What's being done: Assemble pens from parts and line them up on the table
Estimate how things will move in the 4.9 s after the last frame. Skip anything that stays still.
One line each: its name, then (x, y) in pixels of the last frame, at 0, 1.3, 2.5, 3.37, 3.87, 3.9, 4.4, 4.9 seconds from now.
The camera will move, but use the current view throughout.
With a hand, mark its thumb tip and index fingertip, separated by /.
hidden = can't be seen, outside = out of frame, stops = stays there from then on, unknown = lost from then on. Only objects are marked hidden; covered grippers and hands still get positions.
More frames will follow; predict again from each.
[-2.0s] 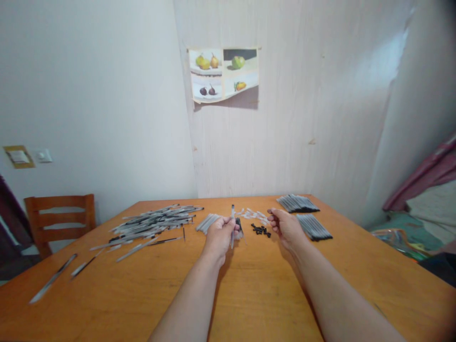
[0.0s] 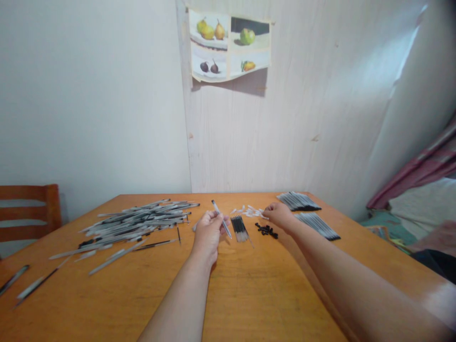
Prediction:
gray pen with black tip: (222, 219) (227, 221) (230, 223) (234, 220) (246, 232) (246, 232) (266, 211) (319, 216)
small clear pen cap: (264, 214) (241, 238) (244, 234) (244, 237) hidden hidden hidden hidden
left hand: (224, 215)/(222, 214) (227, 214)/(225, 215) (233, 217)/(230, 218) (238, 218)/(236, 214) (246, 236)/(251, 231) (246, 236)/(251, 231) (238, 229)/(238, 218) (235, 225)/(235, 220)
right hand: (265, 215)/(266, 219) (241, 239)/(243, 241) (245, 235)/(245, 240) (246, 232)/(244, 236) (256, 226)/(251, 228) (255, 228)/(252, 231) (279, 216)/(277, 219) (325, 223)/(326, 229)

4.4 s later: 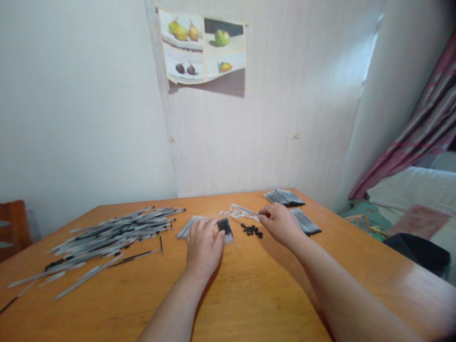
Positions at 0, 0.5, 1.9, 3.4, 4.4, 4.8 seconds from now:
gray pen with black tip: (250, 212) (301, 212) (304, 219) hidden hidden hidden
translucent gray pen barrel: hidden hidden hidden hidden (197, 232) (207, 224)
left hand: (222, 233)/(221, 222) (218, 229)/(218, 224) (216, 229)/(216, 227) (189, 229)/(190, 226) (197, 240)/(194, 244) (197, 230)/(196, 230)
right hand: (262, 216)/(261, 219) (307, 218)/(309, 224) (309, 223)/(309, 230) (278, 217)/(276, 222) (244, 229)/(246, 234) (245, 236)/(246, 242)

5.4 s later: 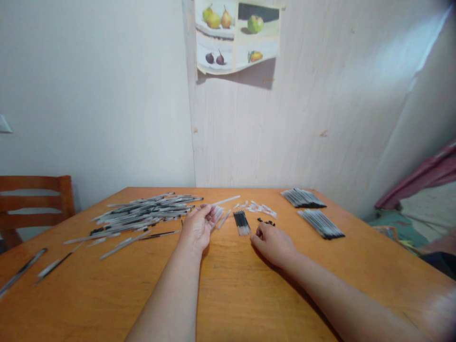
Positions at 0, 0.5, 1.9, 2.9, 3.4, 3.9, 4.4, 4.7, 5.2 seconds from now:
translucent gray pen barrel: (223, 202) (214, 215) (232, 250) (238, 236) (237, 229) stops
thin black ink refill: hidden hidden (241, 222) (266, 200) (270, 218) (268, 221) stops
left hand: (211, 208)/(208, 208) (207, 211)/(207, 209) (248, 223)/(243, 226) (250, 226)/(254, 223) (245, 229)/(252, 226) (248, 231)/(254, 230) stops
right hand: (255, 235)/(259, 239) (259, 236)/(260, 240) (253, 237)/(254, 242) (283, 204)/(286, 214) (288, 211)/(301, 219) stops

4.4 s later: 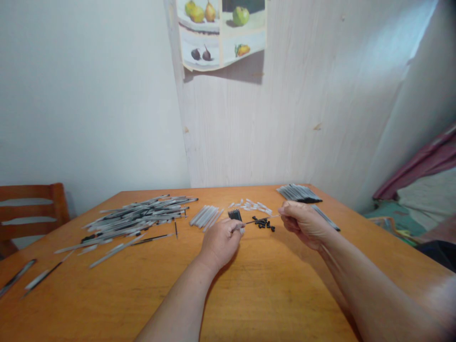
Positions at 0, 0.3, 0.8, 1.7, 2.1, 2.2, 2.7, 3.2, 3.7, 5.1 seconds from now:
translucent gray pen barrel: (234, 229) (233, 229) (234, 231) (238, 233) (240, 231) (241, 231) (240, 229) (240, 229) (241, 231) (244, 236)
thin black ink refill: (261, 219) (262, 219) (262, 221) (255, 227) hidden hidden hidden hidden hidden hidden
small black pen tip: hidden hidden hidden hidden hidden hidden (273, 229) (273, 229) (266, 230) (255, 233)
left hand: (241, 231)/(247, 230) (240, 231)/(247, 230) (239, 232)/(246, 232) (243, 237)/(250, 232) (244, 234)/(247, 232) (244, 234)/(246, 233) (242, 229)/(243, 232) (242, 230)/(243, 232) (244, 233)/(246, 235) (250, 239)/(252, 241)
right hand: (280, 211)/(292, 218) (280, 211)/(292, 218) (279, 211)/(293, 219) (267, 217)/(280, 225) (260, 216)/(267, 231) (263, 214)/(269, 229) (280, 228)/(278, 228) (277, 232)/(276, 233) (270, 234)/(271, 235) (261, 236)/(257, 236)

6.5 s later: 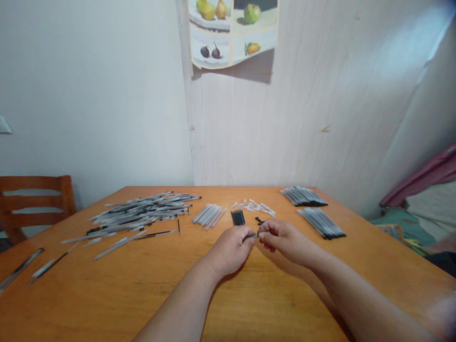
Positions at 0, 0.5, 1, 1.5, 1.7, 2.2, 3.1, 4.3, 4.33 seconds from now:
right hand: (260, 236)/(261, 240) (256, 229)/(264, 245) (258, 231)/(264, 241) (261, 227)/(262, 237) (258, 230)/(264, 240) (260, 227)/(264, 239) (260, 227)/(266, 237) (261, 221)/(269, 233) (261, 221)/(270, 233)

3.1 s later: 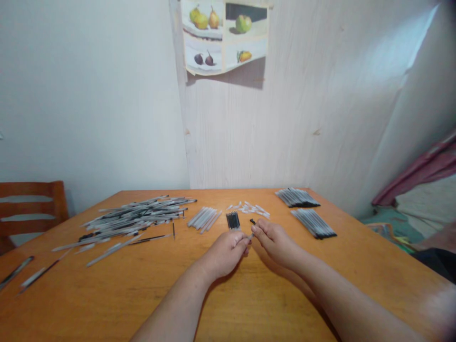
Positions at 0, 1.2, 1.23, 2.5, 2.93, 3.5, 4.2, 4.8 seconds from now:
translucent gray pen barrel: (242, 238) (246, 236) (246, 236) (215, 221) (215, 222) (215, 221) (213, 214) (219, 217)
small black pen tip: (251, 237) (255, 231) (255, 231) (212, 200) (211, 200) (210, 200) (199, 201) (203, 203)
small clear pen cap: hidden hidden hidden (266, 215) (268, 214) (274, 218) (244, 223) (236, 231)
left hand: (250, 240)/(249, 254) (250, 240)/(246, 251) (250, 240)/(246, 251) (221, 210)/(220, 212) (221, 210)/(220, 212) (219, 210)/(219, 213) (215, 207)/(212, 210) (219, 208)/(217, 212)
right hand: (253, 229)/(260, 238) (255, 223)/(263, 234) (255, 223)/(263, 234) (271, 215)/(269, 217) (271, 220)/(271, 219) (278, 225)/(277, 222) (248, 226)/(248, 227) (239, 234)/(239, 237)

